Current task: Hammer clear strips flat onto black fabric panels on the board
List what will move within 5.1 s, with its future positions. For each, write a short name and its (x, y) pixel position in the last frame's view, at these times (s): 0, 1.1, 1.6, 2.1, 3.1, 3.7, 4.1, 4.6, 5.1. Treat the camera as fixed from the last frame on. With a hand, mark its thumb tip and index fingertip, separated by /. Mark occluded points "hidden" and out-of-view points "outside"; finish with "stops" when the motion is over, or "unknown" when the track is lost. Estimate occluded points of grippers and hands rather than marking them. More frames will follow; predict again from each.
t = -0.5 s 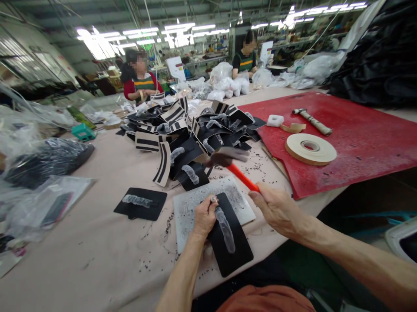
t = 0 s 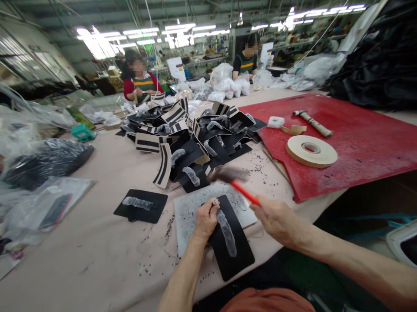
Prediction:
claw hammer with orange and black handle: hidden (268, 202) (268, 202) (268, 202) (268, 202) (268, 202) (268, 202) (267, 204) (263, 186)
small punch tool wrapped in white tape: (216, 203) (191, 196) (190, 212) (193, 210) (198, 204) (208, 202) (210, 201) (212, 199) (213, 199)
black panel with plastic-wrapped handle: (229, 237) (222, 229) outside hidden hidden hidden hidden hidden hidden
black panel with plastic-wrapped handle: (141, 205) (141, 205) (141, 205) (138, 209) (224, 232) stops
left hand: (216, 204)/(219, 203) (199, 195)/(198, 197) (194, 210)/(196, 210) (189, 209)/(202, 207) (199, 203)/(200, 202) (209, 200)/(211, 199) (211, 202)/(213, 200) (213, 200)/(216, 200) (214, 201)/(217, 201)

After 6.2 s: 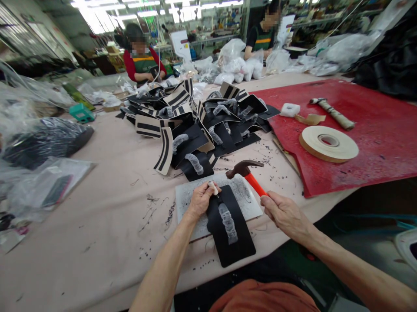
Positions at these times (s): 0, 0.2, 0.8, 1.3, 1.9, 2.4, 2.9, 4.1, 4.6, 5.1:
claw hammer with orange and black handle: (266, 198) (271, 199) (261, 197) (260, 203) (269, 189) (282, 195) (282, 195) (282, 195) (278, 193) (275, 186)
small punch tool wrapped in white tape: (214, 188) (214, 189) (218, 192) (218, 195) (219, 192) (218, 194) (186, 178) (213, 190) (216, 191) (218, 191)
left hand: (214, 186)/(217, 187) (215, 187)/(218, 187) (219, 194)/(223, 193) (220, 195)/(223, 195) (219, 195)/(224, 195) (219, 196)/(224, 193) (193, 176)/(190, 176) (213, 188)/(214, 187) (219, 193)/(221, 190) (220, 192)/(223, 190)
right hand: (261, 196)/(266, 209) (268, 197)/(271, 210) (257, 198)/(261, 206) (254, 199)/(259, 205) (265, 189)/(269, 199) (232, 219)/(221, 215) (231, 207)/(225, 203) (223, 227)/(225, 208) (266, 194)/(270, 189) (266, 182)/(269, 190)

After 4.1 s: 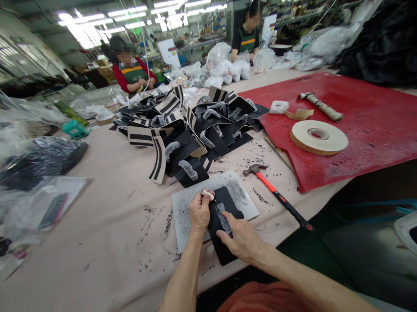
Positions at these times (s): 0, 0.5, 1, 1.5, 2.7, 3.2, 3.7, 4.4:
claw hammer with orange and black handle: (276, 192) (272, 191) (266, 186) (264, 178) (277, 193) stops
small punch tool wrapped in white tape: (208, 195) (211, 196) (213, 195) (214, 194) (214, 197) (187, 206) stops
black panel with plastic-wrapped handle: (225, 223) (228, 226) (228, 227) (227, 225) (228, 230) (222, 205) hidden hidden
black panel with plastic-wrapped handle: (189, 172) (189, 172) (189, 172) (189, 172) (189, 172) (189, 172) (184, 168) (225, 205)
left hand: (208, 193)/(209, 192) (214, 197)/(216, 194) (215, 196)/(218, 194) (215, 197)/(219, 195) (216, 199)/(219, 198) (193, 200)/(194, 201) (194, 201)/(197, 202) (193, 201)/(194, 202)
right hand: (220, 232)/(222, 212) (261, 194)/(265, 188) (258, 183)/(261, 191) (250, 185)/(253, 189) (230, 219)/(220, 214) (228, 181)/(223, 182) (176, 189)/(174, 174) (213, 194)/(213, 186)

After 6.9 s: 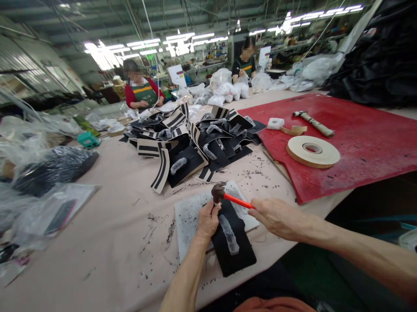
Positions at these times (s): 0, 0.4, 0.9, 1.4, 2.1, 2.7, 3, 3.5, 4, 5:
claw hammer with orange and black handle: (254, 208) (258, 210) (275, 205) (275, 205) (275, 205) (275, 205) (275, 205) (274, 204) (261, 191) (257, 203)
small punch tool wrapped in white tape: (217, 205) (216, 205) (216, 203) (209, 202) (195, 201) (208, 203) (208, 203) (212, 203) stops
black panel with plastic-wrapped handle: (231, 236) (230, 237) (229, 234) (228, 235) (225, 226) (226, 233) stops
left hand: (217, 204)/(221, 203) (217, 205)/(221, 203) (218, 205)/(220, 200) (217, 200)/(215, 202) (199, 198)/(197, 198) (208, 200)/(209, 201) (210, 201)/(211, 201) (214, 204)/(216, 201) (215, 204)/(219, 203) (216, 206)/(220, 204)
right hand: (247, 207)/(253, 211) (252, 211)/(258, 215) (249, 215)/(241, 204) (224, 230)/(217, 224) (223, 225)/(223, 206) (219, 235)/(221, 220) (219, 235)/(221, 220) (270, 204)/(273, 200) (254, 194)/(258, 203) (253, 206)/(258, 211)

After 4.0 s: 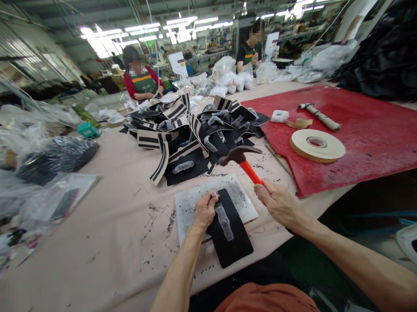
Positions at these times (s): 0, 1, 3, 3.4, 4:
claw hammer with orange and black handle: (262, 185) (257, 197) (263, 187) stops
small punch tool wrapped in white tape: (214, 195) (215, 196) (194, 208) (193, 208) (190, 206)
black panel with plastic-wrapped handle: (185, 167) (185, 167) (177, 172) (197, 184) (222, 226)
left hand: (215, 198)/(219, 197) (216, 200)/(220, 198) (197, 209)/(198, 209) (197, 208)/(197, 210) (193, 203)/(192, 202)
right hand: (254, 188)/(258, 197) (253, 200)/(258, 205) (184, 173)/(183, 170) (195, 176)/(195, 164) (224, 225)/(220, 210)

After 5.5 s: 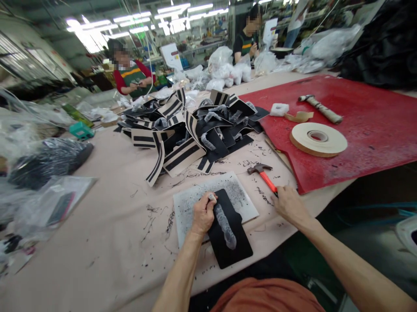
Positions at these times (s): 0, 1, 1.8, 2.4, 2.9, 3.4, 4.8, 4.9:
claw hammer with orange and black handle: (276, 192) (250, 204) (264, 194) (271, 197) stops
small punch tool wrapped in white tape: (212, 198) (214, 199) (213, 198) (214, 198) (188, 183) (200, 192) (215, 198) (215, 198)
black panel with plastic-wrapped handle: (226, 228) (228, 230) (227, 231) (224, 228) (223, 216) (227, 225) (230, 233) (230, 233)
left hand: (213, 200)/(217, 197) (214, 200)/(218, 200) (214, 200)/(216, 192) (218, 199)/(217, 199) (195, 180)/(189, 180) (206, 191)/(205, 192) (217, 200)/(218, 197) (217, 200)/(219, 197)
right hand: (274, 194)/(277, 191) (245, 201)/(253, 206) (260, 194)/(259, 188) (221, 228)/(212, 218) (225, 202)/(224, 202) (227, 228)/(222, 205) (261, 200)/(264, 194) (269, 200)/(271, 197)

